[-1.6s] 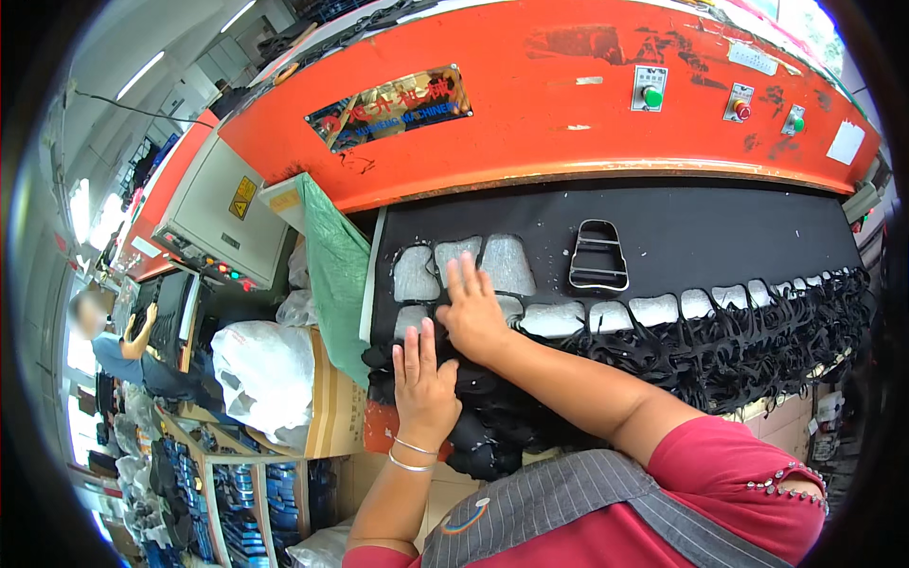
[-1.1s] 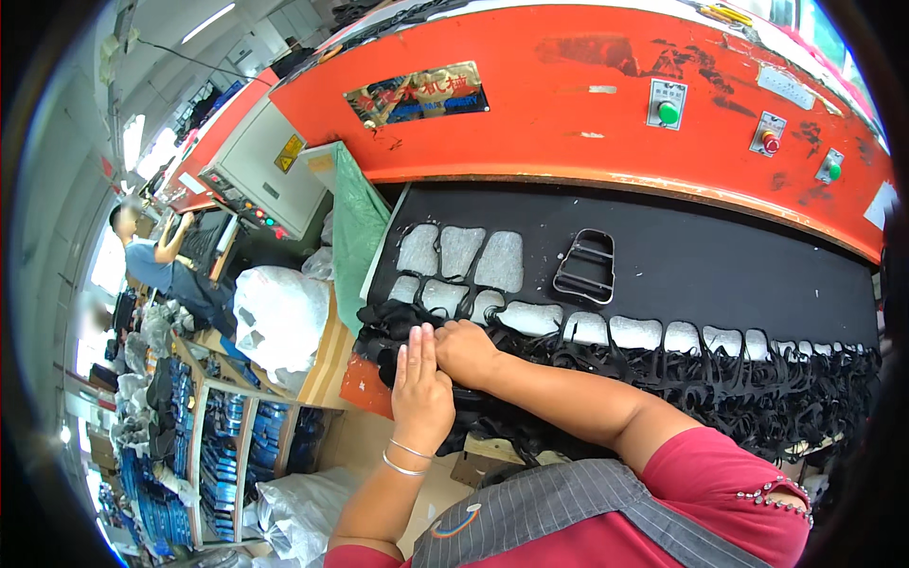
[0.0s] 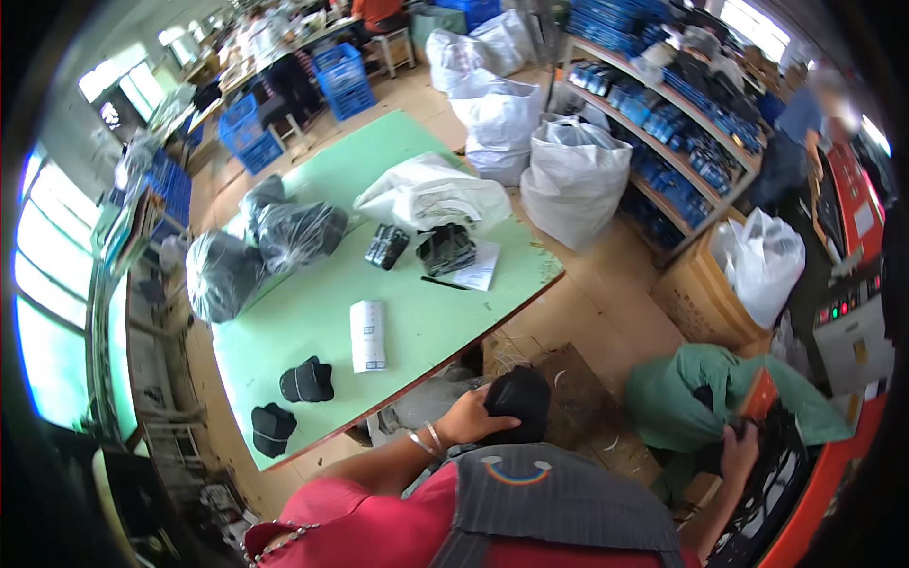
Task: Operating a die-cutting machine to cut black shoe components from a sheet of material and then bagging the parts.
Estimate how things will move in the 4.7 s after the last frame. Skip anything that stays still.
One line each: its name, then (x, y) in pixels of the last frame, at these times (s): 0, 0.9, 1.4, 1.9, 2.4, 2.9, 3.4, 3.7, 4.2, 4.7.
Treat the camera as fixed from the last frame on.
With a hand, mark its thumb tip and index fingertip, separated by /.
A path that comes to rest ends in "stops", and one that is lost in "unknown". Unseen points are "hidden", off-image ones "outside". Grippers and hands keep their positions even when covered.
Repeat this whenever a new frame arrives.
metal cutting die: (741, 430) (442, 240) stops
stack of black cut pieces: (518, 402) (398, 459) (431, 453) (446, 449) (440, 400) (456, 392) (431, 422) (379, 455) (392, 462) (419, 446)
rubber band: hidden hidden (457, 212) (466, 213) hidden hidden hidden hidden (381, 450) (401, 459)
left hand: (517, 426)/(514, 393) (378, 463)/(386, 449) (422, 458)/(420, 450) (442, 454)/(441, 453) (450, 405)/(441, 397) (465, 397)/(459, 389) (436, 434)/(432, 426) (384, 473)/(381, 458) (378, 477)/(401, 455) (413, 456)/(398, 441)
right hand: (728, 429)/(744, 421) (464, 241)/(459, 246) (459, 217)/(458, 212) (466, 212)/(470, 210) (522, 239)/(522, 242) (467, 387)/(447, 389) (448, 412)/(427, 407) (390, 431)/(389, 435) (377, 448)/(379, 449) (430, 478)/(416, 471)

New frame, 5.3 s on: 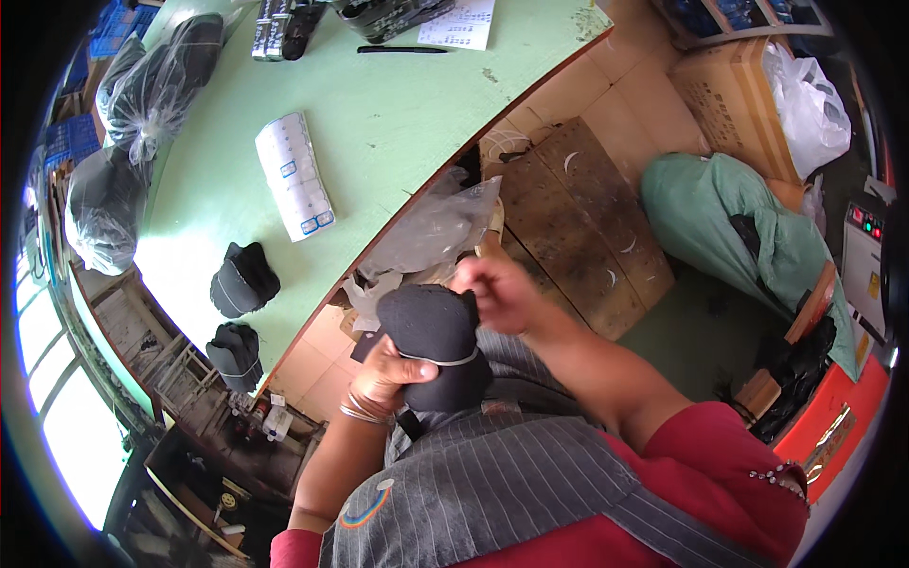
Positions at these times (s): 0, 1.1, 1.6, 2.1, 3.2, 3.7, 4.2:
stack of black cut pieces: (433, 345) (226, 292) stops
rubber band: (438, 361) (224, 295) stops
clear pack of plastic bags: (440, 227) (449, 226) (448, 283) (447, 296) (464, 270) (428, 246) (442, 217)
clear plastic bag: hidden hidden hidden hidden (497, 302) (572, 220) (401, 315)
left hand: (440, 375)/(447, 322) (231, 295)/(202, 296) (426, 302)/(398, 299) (395, 342)/(402, 327) (428, 280)/(442, 284) (387, 251)/(391, 259) (401, 332)/(401, 324)
right hand: (454, 276)/(443, 287) (414, 263)/(403, 252) (464, 336)/(463, 332) (528, 196)/(523, 181) (479, 351)/(476, 339) (595, 272)/(583, 262) (462, 359)/(445, 353)

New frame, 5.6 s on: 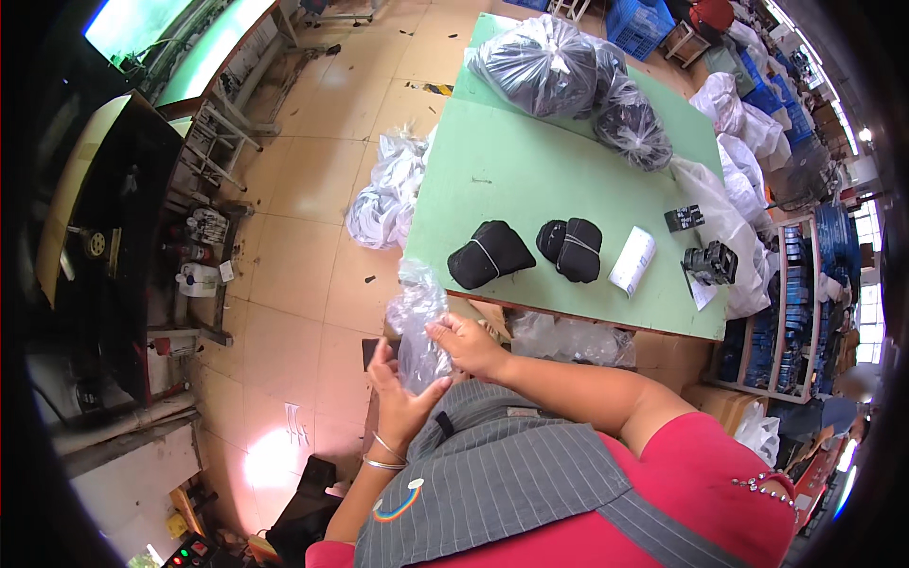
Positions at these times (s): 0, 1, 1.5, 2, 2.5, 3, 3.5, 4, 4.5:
stack of black cut pieces: (579, 250) (579, 250) (579, 250) (551, 266) (550, 269) (478, 306) hidden hidden hidden
banded bundle of black pieces: (554, 240) (554, 240) (554, 240) (525, 253) (531, 249) (445, 288) hidden hidden hidden
banded bundle of black pieces: (490, 254) (500, 302) (483, 274) (495, 230) (483, 229) (474, 239) hidden hidden hidden
rubber band: (579, 243) (579, 243) (579, 243) (542, 263) (548, 257) hidden hidden hidden hidden
clear plastic bag: (420, 327) (410, 366) (475, 275) (494, 270) (484, 265) (462, 264) (458, 257) (544, 259) (527, 298)
left hand: (421, 372)/(393, 346) (369, 359)/(350, 362) (469, 329)/(477, 330) (448, 298)/(447, 305) (450, 296)/(438, 281) (442, 276)/(445, 281) (407, 230)/(425, 252) (458, 249)/(446, 260) (602, 233)/(612, 227)
right hand: (426, 331)/(424, 340) (501, 311)/(482, 282) (493, 277)/(478, 281) (547, 276)/(559, 241) (549, 272)/(550, 263) (485, 278)/(469, 288) (465, 307)/(476, 231) (490, 284)/(493, 280) (524, 328)/(518, 315)

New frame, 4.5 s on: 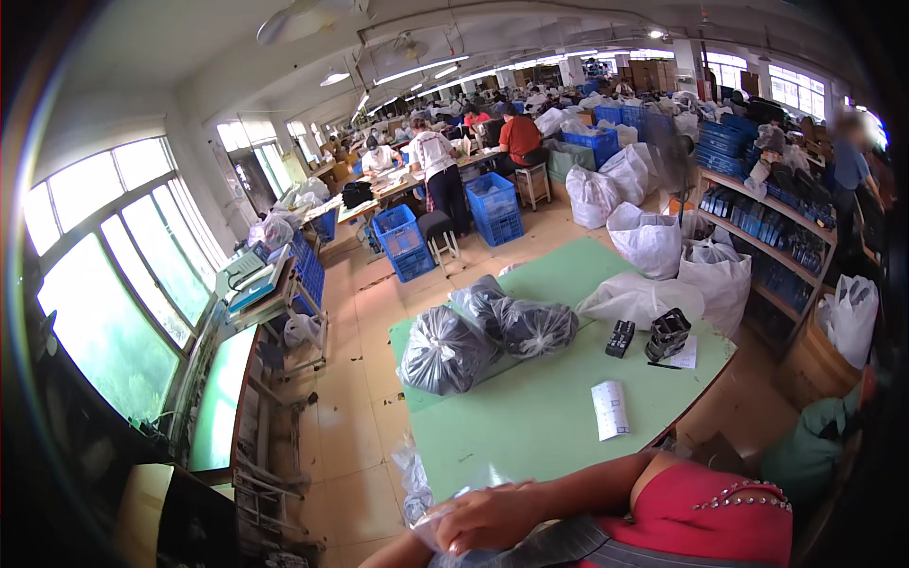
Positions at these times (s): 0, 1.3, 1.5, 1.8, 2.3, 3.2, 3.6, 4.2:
clear plastic bag: (462, 532) (482, 505) (459, 391) (444, 483) (474, 465) (497, 520) (492, 534) (484, 554)
left hand: (489, 476)/(506, 460) (472, 479)/(469, 470) (449, 423)/(452, 421) (409, 413)/(413, 416) (446, 442)/(440, 434) (493, 512)/(483, 511) (481, 531)/(480, 527) (485, 546)/(479, 538)
right hand: (455, 547)/(453, 543) (503, 471)/(513, 484) (491, 470)/(498, 487) (454, 423)/(456, 432) (465, 444)/(462, 427) (504, 503)/(504, 495) (489, 543)/(483, 531) (490, 553)/(489, 549)

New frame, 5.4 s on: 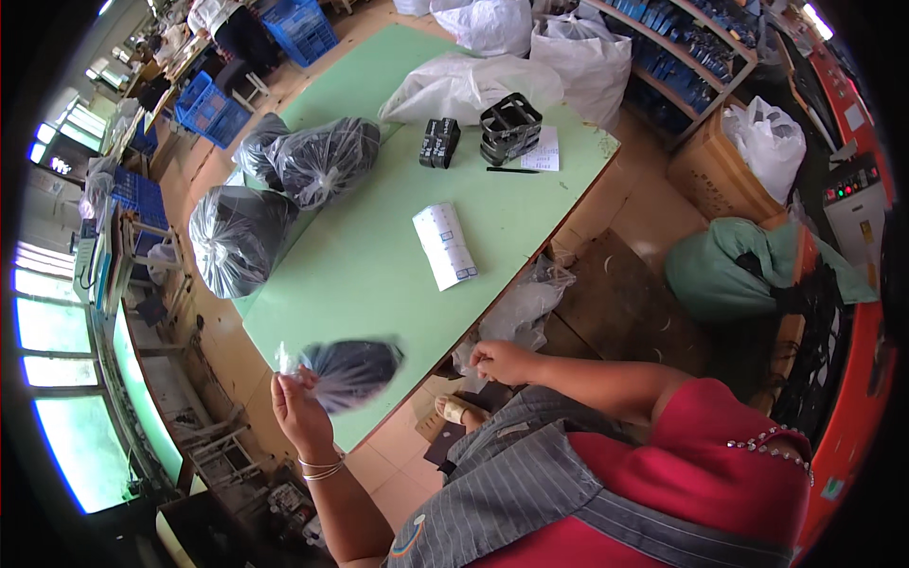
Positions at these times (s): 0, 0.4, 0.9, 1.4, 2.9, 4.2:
clear plastic bag: (348, 372) (345, 317) (345, 317) (345, 317) (345, 317) (357, 333)
curled white label sheet: (445, 246) (445, 246) (446, 241) (444, 253) (427, 259) (427, 259)
small sticker label: hidden hidden (472, 267) hidden (502, 267) (523, 328)
left hand: (292, 379)/(309, 380) (414, 333)/(413, 334) (452, 284)/(459, 283) (469, 289)/(479, 284) (438, 331)/(412, 321) (377, 362)/(375, 363)
right hand: (477, 373)/(475, 369) (505, 356)/(506, 355) (477, 274)/(482, 272) (477, 283)/(485, 281) (503, 266)/(502, 267) (522, 329)/(520, 325)

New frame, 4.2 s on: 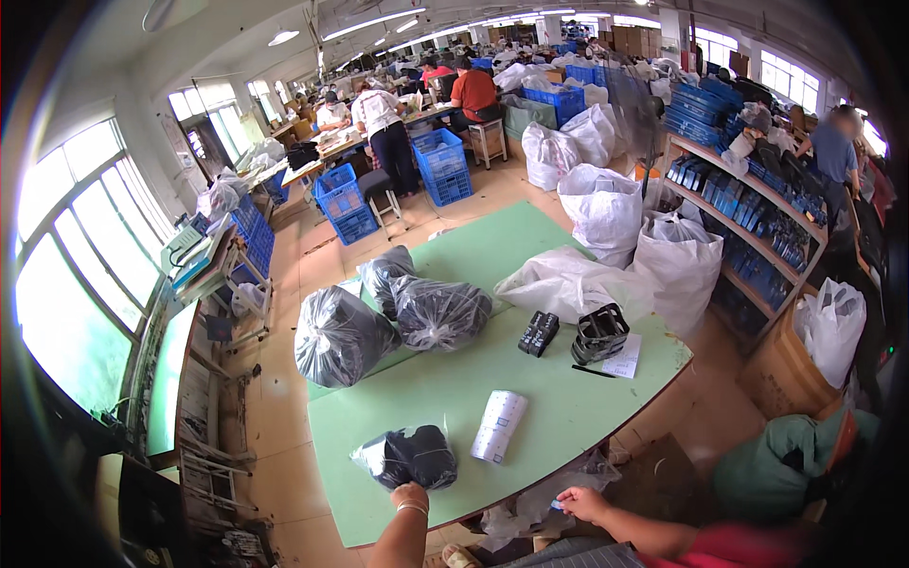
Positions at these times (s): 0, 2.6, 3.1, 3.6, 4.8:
clear plastic bag: (409, 457) (391, 283) stops
left hand: (415, 487)/(412, 487) (371, 312)/(376, 312) (502, 526)/(502, 522) (443, 489)/(444, 487) (535, 350)/(519, 325)
right hand: (558, 504)/(557, 501) (594, 504)/(594, 505) (616, 522)/(614, 520) (599, 536)/(595, 539) outside

